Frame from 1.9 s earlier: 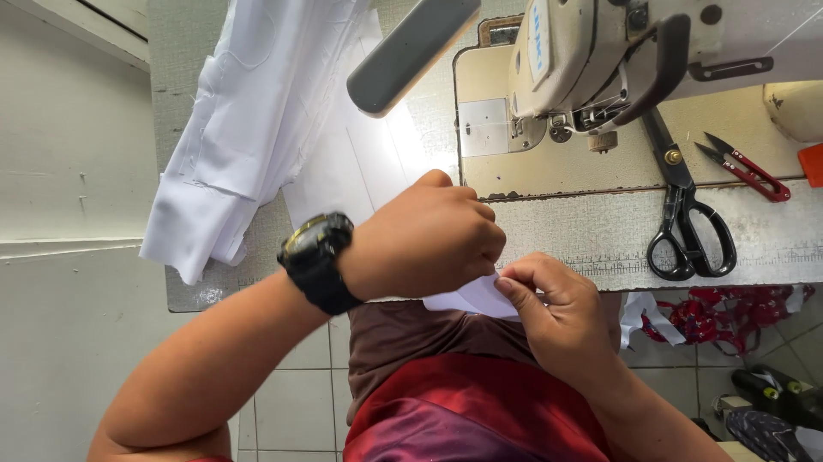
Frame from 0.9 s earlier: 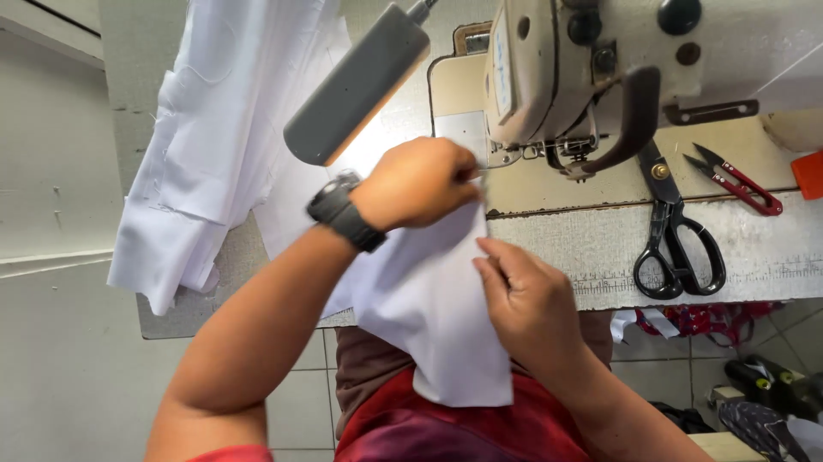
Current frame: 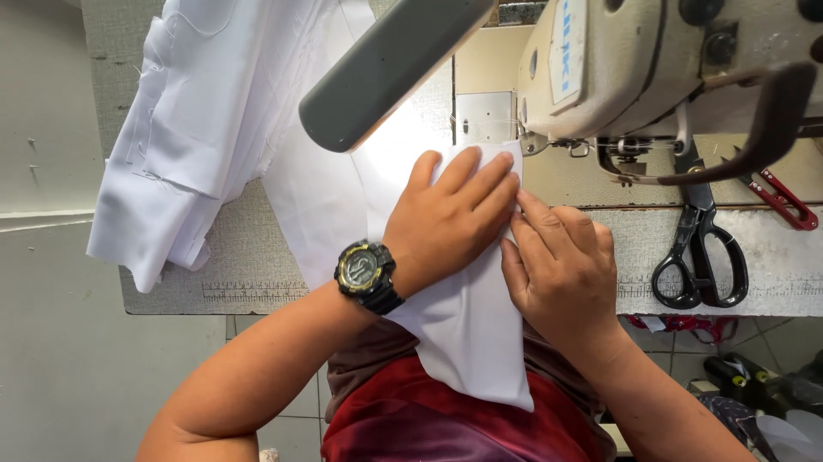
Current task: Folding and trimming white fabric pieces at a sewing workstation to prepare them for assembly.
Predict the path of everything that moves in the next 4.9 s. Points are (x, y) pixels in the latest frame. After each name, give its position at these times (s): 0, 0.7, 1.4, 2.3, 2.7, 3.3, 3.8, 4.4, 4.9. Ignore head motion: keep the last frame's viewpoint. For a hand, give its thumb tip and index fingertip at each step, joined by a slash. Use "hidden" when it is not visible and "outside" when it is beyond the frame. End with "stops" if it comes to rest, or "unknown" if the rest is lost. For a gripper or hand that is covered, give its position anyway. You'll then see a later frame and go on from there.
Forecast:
white fabric piece: (463, 276) (461, 252) (458, 249) (455, 242) (457, 232) (454, 252) (443, 251) (481, 223) (455, 223)
left hand: (512, 198)/(520, 170) (506, 185)/(511, 142) (507, 184)/(510, 141) (506, 169)/(509, 122) (478, 337)/(507, 317) (468, 367)/(476, 370) (461, 368)/(476, 368) (509, 193)/(559, 176) (300, 179)/(377, 115)
right hand: (504, 236)/(516, 219) (502, 207)/(513, 193) (502, 207)/(513, 191) (504, 195)/(514, 174) (530, 190)/(513, 175) (525, 219)/(509, 214) (520, 300)/(506, 280) (531, 301)/(536, 265) (519, 283)/(510, 278)

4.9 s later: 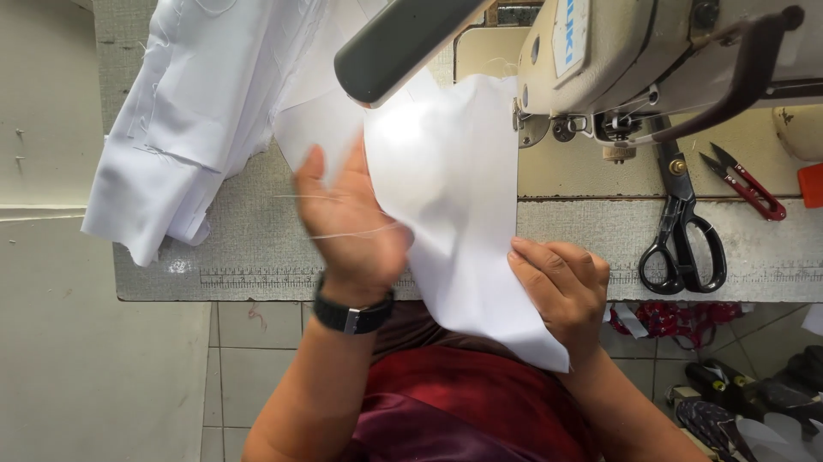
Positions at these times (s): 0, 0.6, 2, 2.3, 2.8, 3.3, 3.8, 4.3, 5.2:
white fabric piece: (457, 205) (462, 210) (409, 150) (423, 146) (454, 134) (461, 103) (456, 122) (449, 102) (453, 103)
white fabric piece: (321, 103) (321, 103) (321, 103) (321, 103) (321, 103) (321, 103) (333, 18) (121, 98) (286, 102)
left hand: (315, 150)/(386, 98) (495, 215)/(496, 179) (445, 230)/(450, 250) (463, 241)/(462, 259) (489, 242)/(511, 224) (497, 210)/(511, 177) outside outside (500, 178)/(501, 179)
right hand: (518, 263)/(510, 258) (512, 256)/(514, 257) (507, 224)/(501, 210) (517, 237)/(505, 233) (518, 259)/(509, 250) (510, 209)/(509, 207) (535, 200)/(510, 181) (535, 201)/(511, 181) (532, 182)/(523, 166)

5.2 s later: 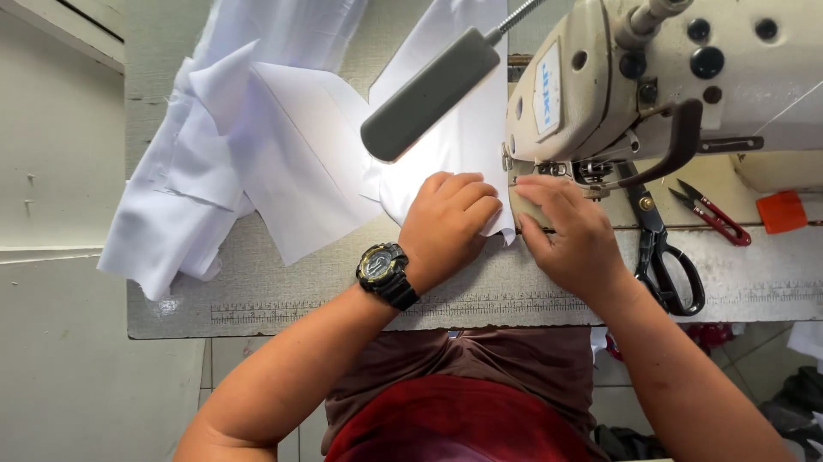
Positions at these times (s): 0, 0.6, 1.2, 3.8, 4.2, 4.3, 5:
white fabric piece: (447, 144) (456, 149) (459, 130) (387, 76) (397, 152) (398, 163) (395, 170)
large black scissors: (652, 231) (652, 231) (652, 231) (652, 231) (652, 231) (652, 231) (586, 326)
left hand: (492, 208)/(493, 209) (491, 244)/(500, 221) (486, 218)/(497, 186) (471, 158)/(433, 106) (470, 259)/(450, 221) (466, 261)/(452, 230) (445, 245)/(455, 240)
right hand: (520, 211)/(511, 197) (500, 245)/(502, 239) (501, 222)/(501, 210) unknown

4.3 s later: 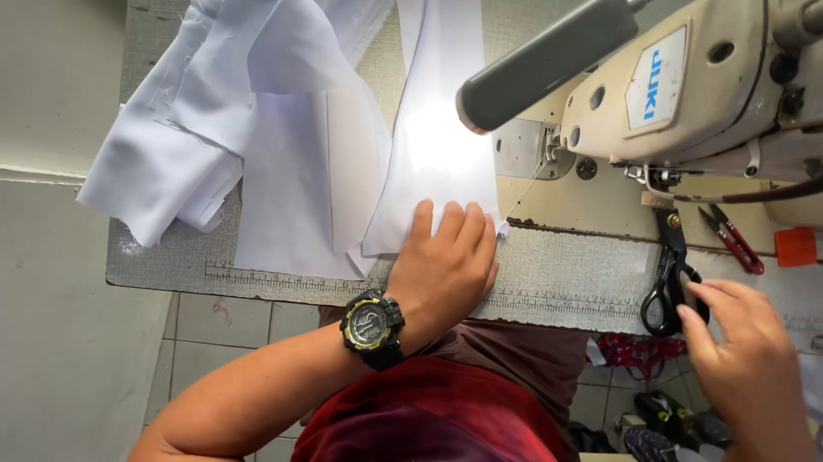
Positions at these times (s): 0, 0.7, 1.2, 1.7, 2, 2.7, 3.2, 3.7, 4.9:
white fabric piece: (440, 135) (438, 142) (446, 154) (442, 158) stops
large black scissors: (673, 252) (597, 332) (579, 340) (570, 344) (570, 342) (572, 342) (568, 344) stops
left hand: (494, 251)/(486, 216) (481, 231)/(491, 228) (482, 255)/(485, 254) (479, 256)/(481, 262) (479, 256)/(478, 263) (484, 263)/(475, 268) stops
right hand: (701, 310)/(705, 285) (603, 408)/(612, 335) (592, 415)/(591, 347) (592, 420)/(588, 354) (594, 417)/(586, 353) (593, 413)/(585, 349) stops

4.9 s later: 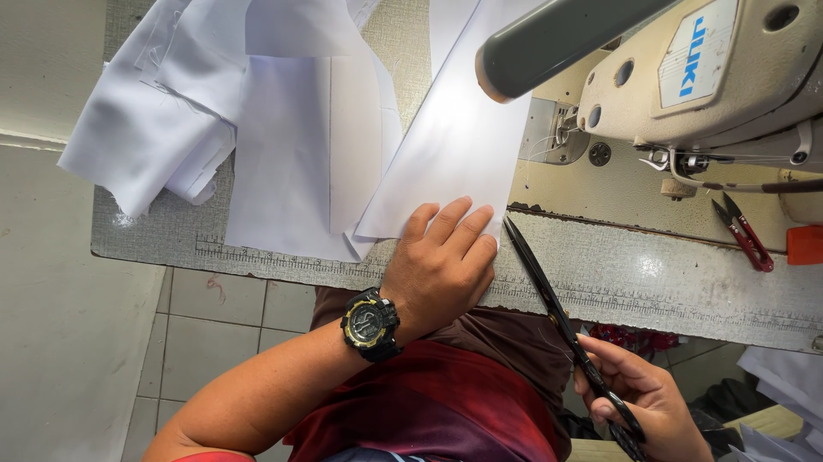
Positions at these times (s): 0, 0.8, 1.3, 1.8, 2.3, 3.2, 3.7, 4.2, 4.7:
white fabric piece: (458, 132) (459, 132) (459, 132) (460, 131) (466, 131) (455, 43) stops
white fabric piece: (311, 139) (311, 139) (311, 139) (311, 139) (311, 139) (293, 112) (348, 186) (421, 343) (470, 279)
large black scissors: (567, 330) (578, 325) (576, 324) (577, 324) (576, 323) (709, 245) (717, 249) stops
left hand: (491, 249)/(481, 250) (491, 250)/(480, 251) (491, 247)/(482, 248) (489, 250)/(480, 249) (489, 248)/(482, 247) (419, 169)/(399, 121) (405, 325)/(351, 256) (343, 420)/(355, 410) (438, 257)/(426, 249)
right hand: (593, 404)/(580, 338) (572, 388)/(590, 336) (578, 381)/(587, 338) (571, 378)/(584, 338) (581, 377)/(585, 339) (689, 296)/(713, 260) (431, 284)/(415, 254) (468, 414)/(455, 385) (524, 223)/(542, 190)

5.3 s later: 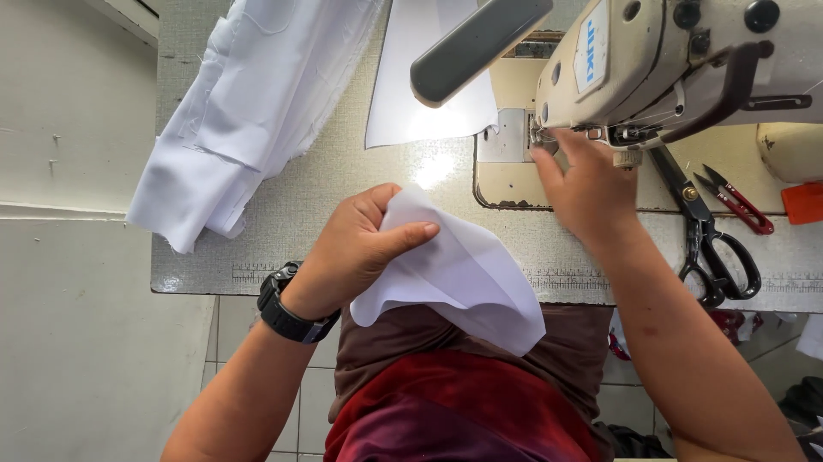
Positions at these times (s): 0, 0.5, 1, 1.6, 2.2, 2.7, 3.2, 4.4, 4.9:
white fabric piece: (457, 269) (457, 268) (452, 287) (429, 317) (478, 271) (484, 272) (480, 257) (471, 242) (472, 240)
left hand: (434, 228)/(421, 224) (460, 219)/(447, 224) (477, 240)/(478, 179) (460, 244)/(451, 253) (520, 179)/(517, 177) (523, 201)/(519, 182) (530, 203)/(533, 157) (521, 189)/(525, 141) (523, 182)/(525, 134)
right hand: (539, 150)/(548, 134) (507, 252)/(522, 240) (491, 298)/(492, 303) (478, 295)/(475, 276) (530, 248)/(531, 235) (523, 248)/(530, 228) (566, 148)/(573, 121) (546, 106)/(549, 96) (553, 156)/(555, 157)

